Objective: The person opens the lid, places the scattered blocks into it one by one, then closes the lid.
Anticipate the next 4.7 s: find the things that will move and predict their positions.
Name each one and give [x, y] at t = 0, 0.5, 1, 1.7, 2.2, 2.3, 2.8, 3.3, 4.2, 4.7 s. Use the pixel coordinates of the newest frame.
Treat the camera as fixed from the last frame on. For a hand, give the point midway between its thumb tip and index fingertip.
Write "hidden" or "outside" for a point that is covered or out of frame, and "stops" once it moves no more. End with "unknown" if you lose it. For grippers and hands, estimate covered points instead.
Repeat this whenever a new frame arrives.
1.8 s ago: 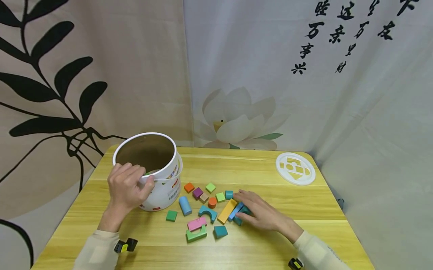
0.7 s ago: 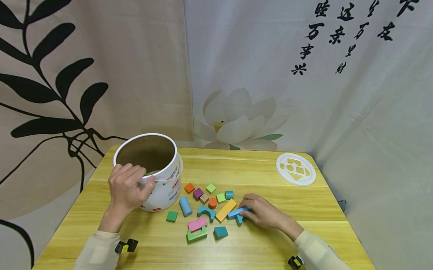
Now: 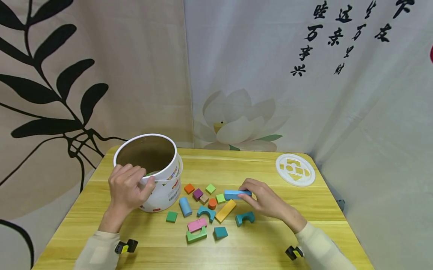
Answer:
long blue rectangular block: [237, 194] [223, 178] [207, 165] [183, 155] [160, 153] [156, 151] [149, 148] [146, 155] hidden hidden
right hand: [236, 196] [222, 180] [207, 167] [182, 157] [160, 154] [156, 153] [147, 148] [143, 149] [152, 146] [185, 156]

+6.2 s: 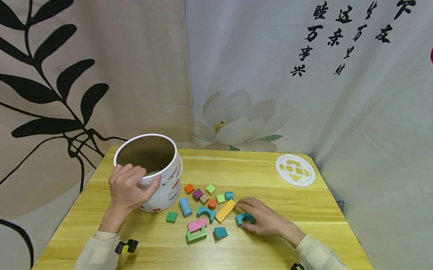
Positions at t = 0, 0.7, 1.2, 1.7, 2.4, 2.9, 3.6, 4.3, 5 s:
teal arch block: [245, 218] [245, 219] [246, 214] [244, 197] [229, 174] [209, 158] [168, 146] [148, 161] [150, 172]
right hand: [235, 216] [238, 220] [239, 214] [237, 198] [223, 176] [204, 160] [164, 147] [144, 147] [155, 147]

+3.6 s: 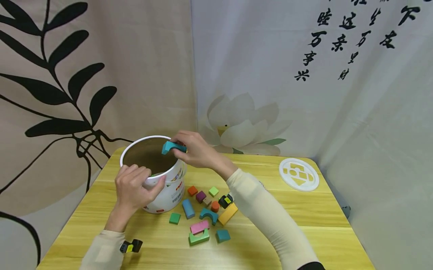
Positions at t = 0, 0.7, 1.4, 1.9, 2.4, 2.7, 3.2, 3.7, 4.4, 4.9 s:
teal arch block: [173, 147] [153, 162] [155, 173] stops
orange cylinder block: [215, 206] [215, 206] [215, 206] [215, 206] [215, 206] [215, 206] [217, 208] [219, 209] [211, 176] [186, 154]
right hand: [169, 148] [150, 148] [161, 148] [195, 168] [206, 200] [208, 208] [212, 210] [214, 211] [206, 178] [182, 155]

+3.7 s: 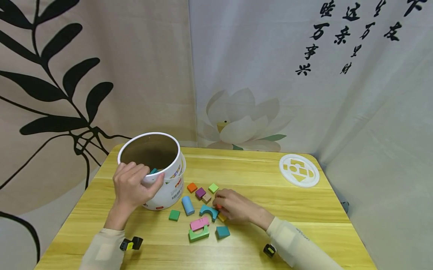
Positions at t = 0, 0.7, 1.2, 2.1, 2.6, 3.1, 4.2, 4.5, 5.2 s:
orange cylinder block: [219, 206] [210, 173] [185, 151] [157, 145] [156, 168] hidden hidden hidden hidden
right hand: [214, 208] [206, 176] [181, 152] [151, 146] [142, 146] [143, 147] [208, 179] [215, 198] [221, 215]

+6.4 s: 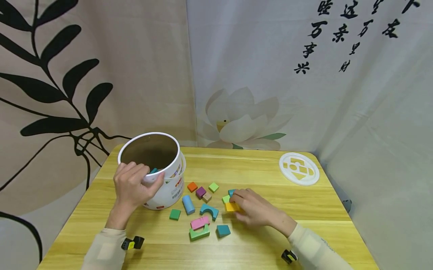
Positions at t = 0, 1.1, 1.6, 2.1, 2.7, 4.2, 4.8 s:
long yellow rectangular block: [233, 207] [218, 171] [194, 155] [165, 143] [149, 143] hidden hidden
right hand: [230, 209] [211, 172] [188, 157] [160, 143] [143, 144] [187, 160] [215, 191]

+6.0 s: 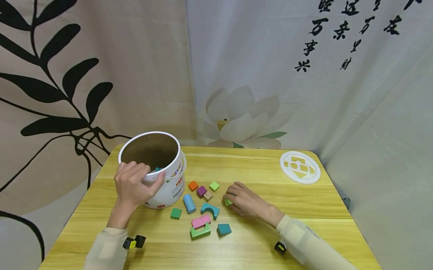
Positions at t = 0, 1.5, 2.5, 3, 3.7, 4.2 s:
light green square block: [228, 202] [198, 160] [153, 147] [145, 147] hidden hidden
right hand: [223, 203] [193, 161] [147, 148] [140, 148] [137, 151] [153, 155]

